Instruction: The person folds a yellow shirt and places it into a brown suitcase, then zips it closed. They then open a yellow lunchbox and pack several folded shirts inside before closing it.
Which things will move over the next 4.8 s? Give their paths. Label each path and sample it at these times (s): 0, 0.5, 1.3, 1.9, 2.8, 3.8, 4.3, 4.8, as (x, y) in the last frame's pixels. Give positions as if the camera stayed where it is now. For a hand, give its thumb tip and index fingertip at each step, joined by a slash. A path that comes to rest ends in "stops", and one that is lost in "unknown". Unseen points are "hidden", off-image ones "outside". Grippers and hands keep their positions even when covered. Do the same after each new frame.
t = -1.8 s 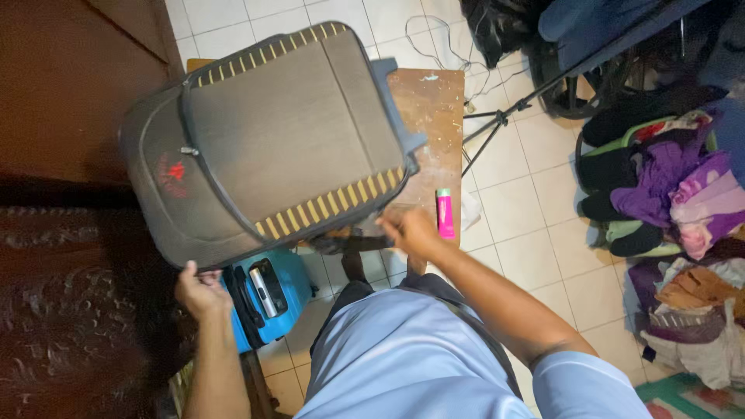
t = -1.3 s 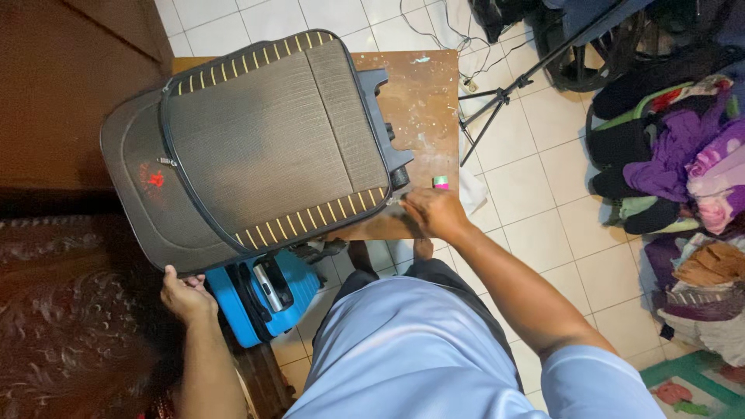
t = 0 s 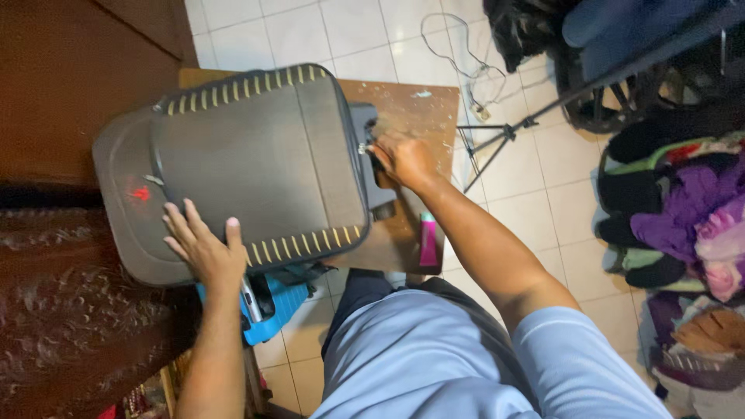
brown fabric suitcase: (235, 175) (233, 172) (230, 187) (234, 189) (246, 198) (275, 191) (252, 194) (210, 153)
left hand: (235, 222)/(186, 202) (240, 218)/(194, 201) (163, 241)/(125, 262) (163, 224)/(120, 247) (162, 229)/(123, 250) (158, 181)/(180, 186) (138, 160)/(162, 164) outside/(6, 127)
right hand: (370, 148)/(380, 147) (344, 80)/(350, 78) (367, 144)/(370, 155) (361, 134)/(369, 132) (388, 155)/(388, 143) (374, 223)/(393, 219) (359, 217)/(365, 221) (395, 206)/(376, 201)

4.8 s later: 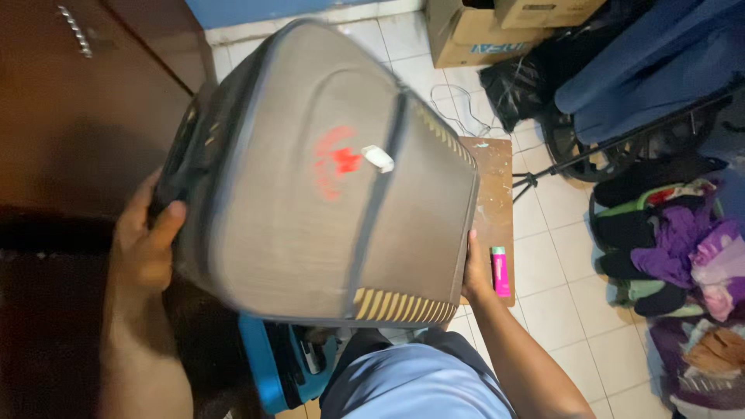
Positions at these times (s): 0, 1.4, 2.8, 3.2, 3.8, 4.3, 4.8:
brown fabric suitcase: (326, 186) (494, 248) (503, 274) (676, 329) outside (567, 345) (535, 318)
left hand: (183, 199)/(174, 162) (417, 286)/(384, 194) (320, 285)/(346, 275) (384, 265)/(428, 266) (504, 345)/(506, 316) (489, 358)/(495, 320) (495, 370)/(493, 325)
right hand: (474, 230)/(445, 229) (516, 208)/(472, 183) (586, 219)/(611, 223) (712, 359)/(695, 377) outside (616, 346)/(612, 360) (560, 326)/(569, 332)

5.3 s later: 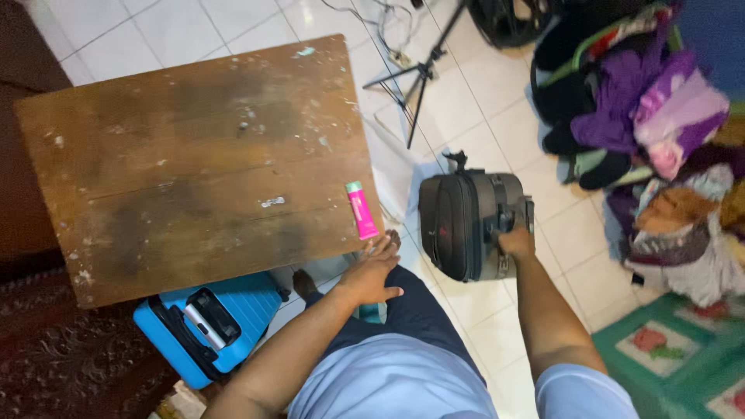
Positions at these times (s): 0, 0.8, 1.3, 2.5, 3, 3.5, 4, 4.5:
brown fabric suitcase: (474, 225) (433, 223) stops
yellow hard case with red-framed cartoon lid: hidden (218, 256) (218, 256) (198, 296) (183, 387) (110, 287) (140, 210) (137, 193)
left hand: (398, 296)/(397, 255) (248, 309)/(225, 285) (217, 291)/(188, 286) (239, 318)/(244, 311) outside/(240, 396) (79, 385)/(90, 364) (101, 296)/(91, 275) (68, 256)/(70, 245)
right hand: (492, 231)/(516, 216) (251, 280)/(244, 275) (243, 249)/(242, 241) (225, 280)/(204, 267) outside/(123, 417) (216, 196)/(205, 196) (263, 151)/(264, 150) (261, 155)/(275, 131)

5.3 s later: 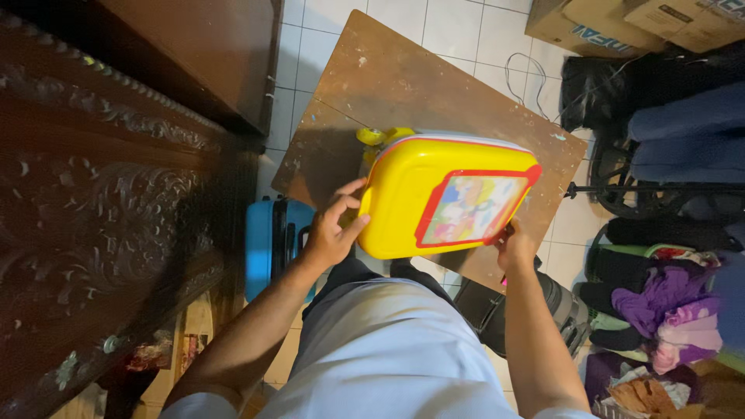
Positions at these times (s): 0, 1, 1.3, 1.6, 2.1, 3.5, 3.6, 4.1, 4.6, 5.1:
yellow hard case with red-framed cartoon lid: (445, 196) (380, 170) (366, 169) (366, 157) (416, 163) (412, 147) stops
left hand: (366, 215)/(357, 210) (333, 160)/(286, 124) (344, 178)/(279, 146) (340, 166)/(284, 113) (400, 167)/(378, 107) (376, 241)/(377, 171) (379, 241)/(377, 171) (390, 239)/(378, 181) (351, 243)/(338, 230) (370, 242)/(363, 241)
right hand: (512, 216)/(503, 215) (488, 197)/(481, 201) (420, 110)/(415, 109) (386, 68)/(373, 69) (481, 118)/(468, 106) (425, 245)/(425, 242) (424, 248)/(424, 240) (393, 259)/(397, 254) (381, 259)/(380, 248) (420, 229)/(440, 226)

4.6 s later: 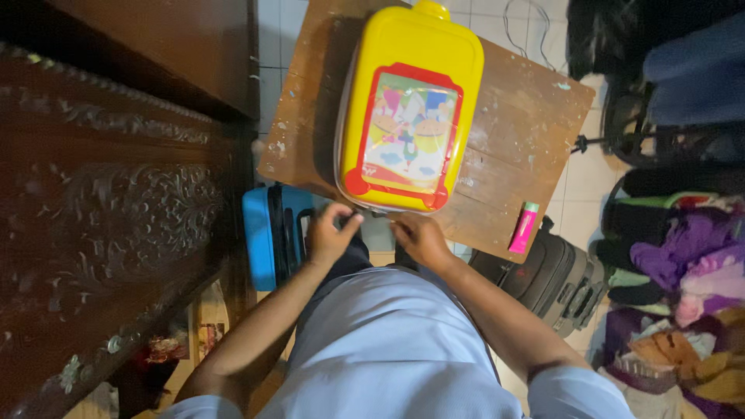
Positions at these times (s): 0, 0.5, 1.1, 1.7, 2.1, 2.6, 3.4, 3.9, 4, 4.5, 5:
yellow hard case with red-framed cartoon lid: (409, 111) (411, 107) (424, 119) (442, 147) (449, 156) (440, 158) (446, 155) (452, 154) (418, 152) (363, 143) (368, 139)
left hand: (360, 215)/(345, 204) (380, 212)/(373, 212) (358, 192)/(349, 192) (416, 235)/(408, 233) (372, 181)/(364, 182) (352, 182)/(347, 178) (379, 205)/(352, 148) (367, 194)/(347, 149) (355, 187)/(340, 164) (298, 178)/(299, 165) (313, 177)/(315, 185)
right hand: (393, 228)/(390, 217) (429, 193)/(450, 189) (469, 196)/(477, 190) (473, 207)/(471, 206) (495, 199)/(508, 191) (500, 183)/(510, 161) (549, 190)/(535, 193) (554, 186)/(530, 136) (541, 164)/(531, 135) (463, 221)/(467, 208) (426, 213)/(430, 199)

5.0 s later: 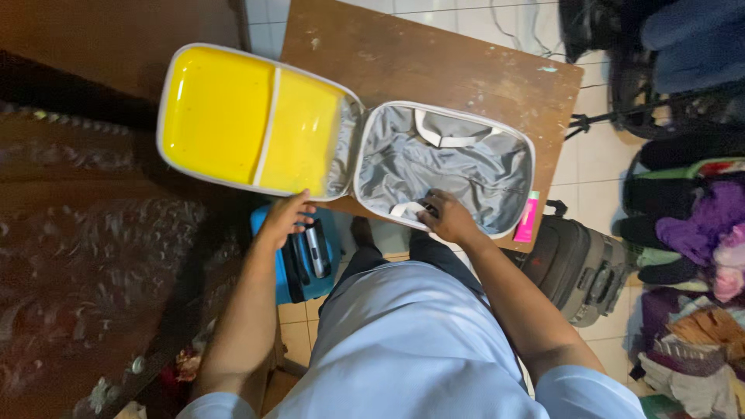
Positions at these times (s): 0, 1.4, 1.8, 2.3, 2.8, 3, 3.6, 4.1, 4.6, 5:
yellow hard case with red-framed cartoon lid: (353, 151) (337, 151) stops
left hand: (305, 194)/(310, 202) (389, 168)/(394, 164) (386, 188)/(394, 159) (391, 176)/(384, 144) (309, 170)/(271, 136) (340, 187)/(307, 144) (301, 283)/(250, 267) (283, 379)/(227, 401) outside outside
right hand: (421, 216)/(424, 202) (446, 193)/(456, 178) (458, 210)/(473, 174) (446, 172)/(453, 150) (446, 205)/(453, 180) (432, 209)/(438, 185) (371, 261)/(362, 238) (322, 313)/(301, 299) (234, 418)/(206, 417) outside

